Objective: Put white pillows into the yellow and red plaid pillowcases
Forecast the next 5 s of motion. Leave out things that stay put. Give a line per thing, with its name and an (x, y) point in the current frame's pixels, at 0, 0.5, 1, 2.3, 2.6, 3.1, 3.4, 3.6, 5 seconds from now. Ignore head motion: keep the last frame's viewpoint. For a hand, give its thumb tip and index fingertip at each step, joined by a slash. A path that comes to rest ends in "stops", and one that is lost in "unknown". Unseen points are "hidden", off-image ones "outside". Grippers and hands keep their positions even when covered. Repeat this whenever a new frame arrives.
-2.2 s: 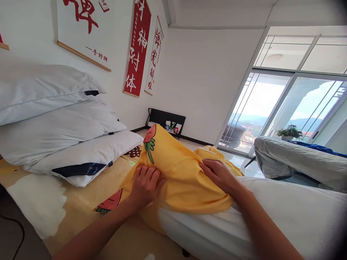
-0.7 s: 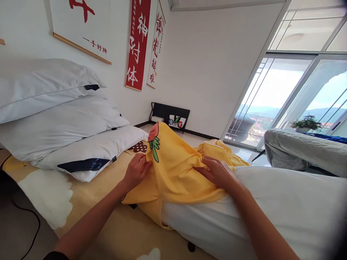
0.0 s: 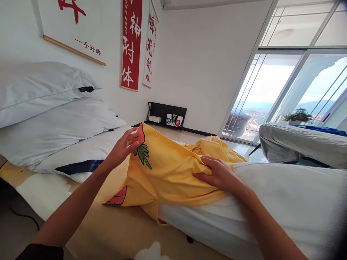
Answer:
yellow pillowcase with carrot print: (165, 172) (161, 174) (161, 172) (153, 182) (168, 164) (187, 149) (183, 146) (186, 152) (152, 179)
white pillow: (236, 209) (244, 202) (248, 200) (237, 202) (238, 207) (245, 213) (240, 213) (250, 212) (228, 197)
left hand: (139, 141)/(141, 132) (157, 167)/(156, 161) (133, 151)/(143, 153) (141, 163)/(144, 164) (133, 195)/(133, 170) (113, 193)/(115, 197) (104, 172)/(106, 178) unknown
right hand: (193, 172)/(204, 172) (177, 177)/(170, 163) (173, 187)/(170, 184) (145, 182)/(149, 161) (166, 131)/(175, 136) (185, 108)/(206, 113) (192, 94)/(212, 103) (208, 90)/(227, 100) (190, 206)/(180, 187)

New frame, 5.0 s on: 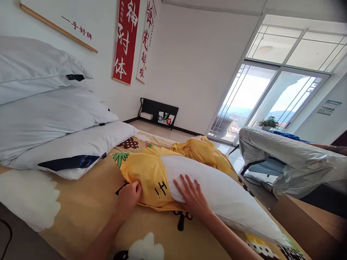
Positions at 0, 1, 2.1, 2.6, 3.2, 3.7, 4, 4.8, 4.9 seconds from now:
yellow pillowcase with carrot print: (146, 175) (143, 170) (145, 177) (145, 182) (145, 181) (143, 176) (143, 177) (134, 174) (136, 175)
white pillow: (214, 189) (204, 188) (202, 192) (201, 191) (205, 192) (206, 196) (207, 196) (198, 195) (197, 196)
left hand: (141, 186)/(141, 194) (170, 193)/(164, 200) (173, 215)/(167, 220) (137, 195)/(132, 205) (125, 166)/(123, 165) (133, 171)/(133, 174) (141, 186)/(139, 191) (153, 205)/(153, 215) (157, 222)/(156, 227)
right hand: (181, 199)/(173, 182) (164, 184)/(161, 182) (167, 191)/(166, 194) (164, 196)/(166, 194) (159, 191)/(162, 188) (159, 201)/(158, 193) (180, 201)/(165, 185) (156, 189)/(154, 188) (156, 191)/(156, 190)

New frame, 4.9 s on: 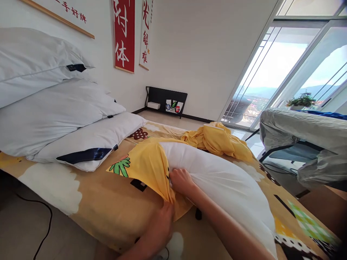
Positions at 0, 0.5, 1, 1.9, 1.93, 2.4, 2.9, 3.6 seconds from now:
yellow pillowcase with carrot print: (149, 165) (146, 165) (149, 168) (148, 172) (148, 172) (147, 177) (153, 176) (144, 165)
white pillow: (217, 186) (222, 189) (229, 184) (223, 186) (224, 186) (224, 185) (226, 187) (203, 181)
left hand: (174, 211)/(174, 215) (171, 183)/(165, 183) (188, 185)/(187, 196) (126, 165)/(121, 171) (125, 165)/(121, 171) (119, 161)/(117, 166) (134, 174)/(132, 175) (124, 165)/(125, 153)
right hand: (171, 181)/(170, 179) (195, 190)/(184, 171) (183, 178)/(176, 173) (164, 190)/(164, 182) (166, 190)/(164, 182) (176, 192)/(176, 187) (187, 189)/(186, 190) (233, 230)/(226, 203)

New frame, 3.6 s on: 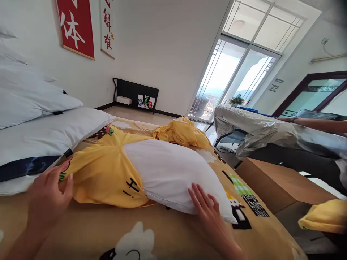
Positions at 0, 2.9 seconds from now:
yellow pillowcase with carrot print: (106, 170) (161, 136)
white pillow: (171, 173) (163, 187)
left hand: (76, 176)/(76, 160) (133, 154)/(132, 152)
right hand: (195, 210)/(189, 189) (167, 229)/(165, 228)

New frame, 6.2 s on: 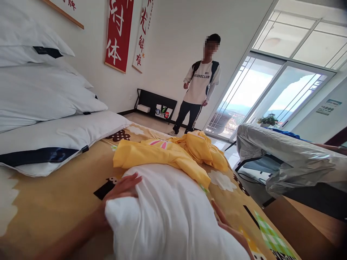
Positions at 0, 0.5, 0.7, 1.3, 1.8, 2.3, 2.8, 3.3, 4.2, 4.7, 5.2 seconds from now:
yellow pillowcase with carrot print: (157, 157) (157, 157) (157, 157) (157, 157) (157, 157) (157, 157) (157, 157) (160, 153) (164, 151) (164, 150) (162, 150)
white pillow: (168, 213) (175, 161) (162, 187) (163, 197) (160, 198) (160, 192) (162, 196) (162, 195) (164, 187) (163, 184) (161, 189)
left hand: (128, 199)/(133, 201) (168, 138)/(159, 142) unknown

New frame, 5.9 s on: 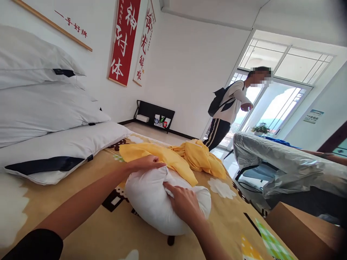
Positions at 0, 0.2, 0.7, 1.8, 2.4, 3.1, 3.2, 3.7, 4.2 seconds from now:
yellow pillowcase with carrot print: (160, 157) (160, 157) (157, 156) (164, 157) (192, 149) (186, 148) (189, 149) (197, 148) (187, 151)
white pillow: (165, 199) (160, 193) (159, 190) (173, 198) (201, 206) (194, 197) (198, 198) (198, 195) (196, 200)
left hand: (166, 164)/(157, 168) (150, 168)/(146, 167) (145, 164)/(143, 162) (151, 172)/(153, 173) (192, 163)/(193, 166) (192, 168)/(192, 169) (194, 169)/(194, 169) (188, 166)/(193, 160) (180, 164)/(179, 169)
right hand: (173, 195)/(163, 184) (159, 184)/(151, 180) (157, 178)/(151, 176) (180, 189)/(176, 177) (208, 182)/(204, 164) (197, 174)/(194, 171) (200, 175)/(197, 173) (206, 181)/(207, 180) (201, 181)/(199, 177)

